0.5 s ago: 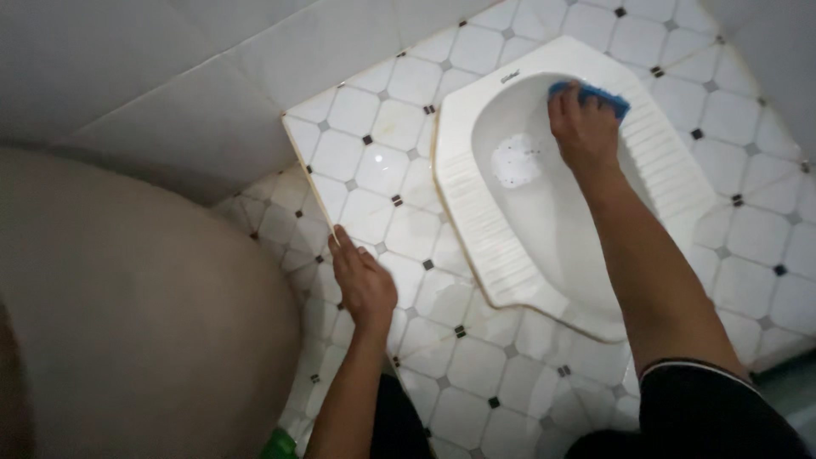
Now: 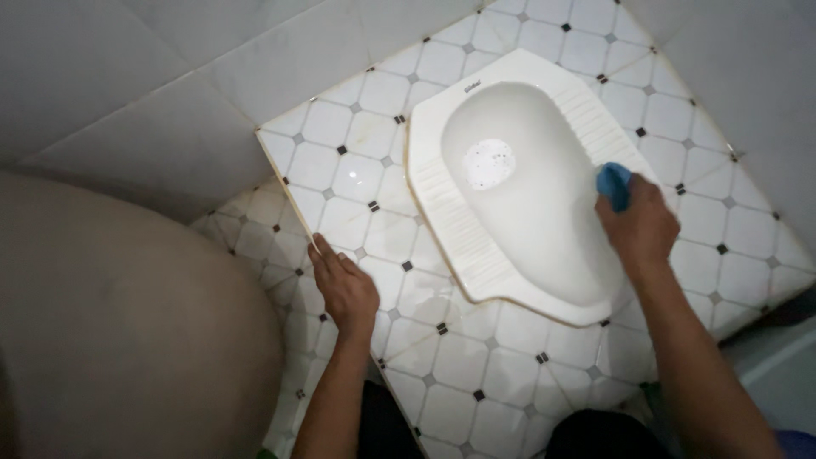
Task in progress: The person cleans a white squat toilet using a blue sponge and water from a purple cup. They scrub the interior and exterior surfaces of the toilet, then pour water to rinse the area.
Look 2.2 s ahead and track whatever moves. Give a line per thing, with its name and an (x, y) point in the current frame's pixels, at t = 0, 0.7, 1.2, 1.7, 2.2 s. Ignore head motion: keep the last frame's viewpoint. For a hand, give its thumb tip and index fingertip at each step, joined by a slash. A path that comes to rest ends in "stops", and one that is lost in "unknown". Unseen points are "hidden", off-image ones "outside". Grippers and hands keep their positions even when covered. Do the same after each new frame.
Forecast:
blue scrub brush: (615, 186) (607, 113) (565, 63) (434, 87) (434, 155)
right hand: (600, 196)/(630, 176) (593, 128)/(623, 108) (554, 74)/(579, 56) (429, 104)/(440, 74) (424, 173)/(437, 146)

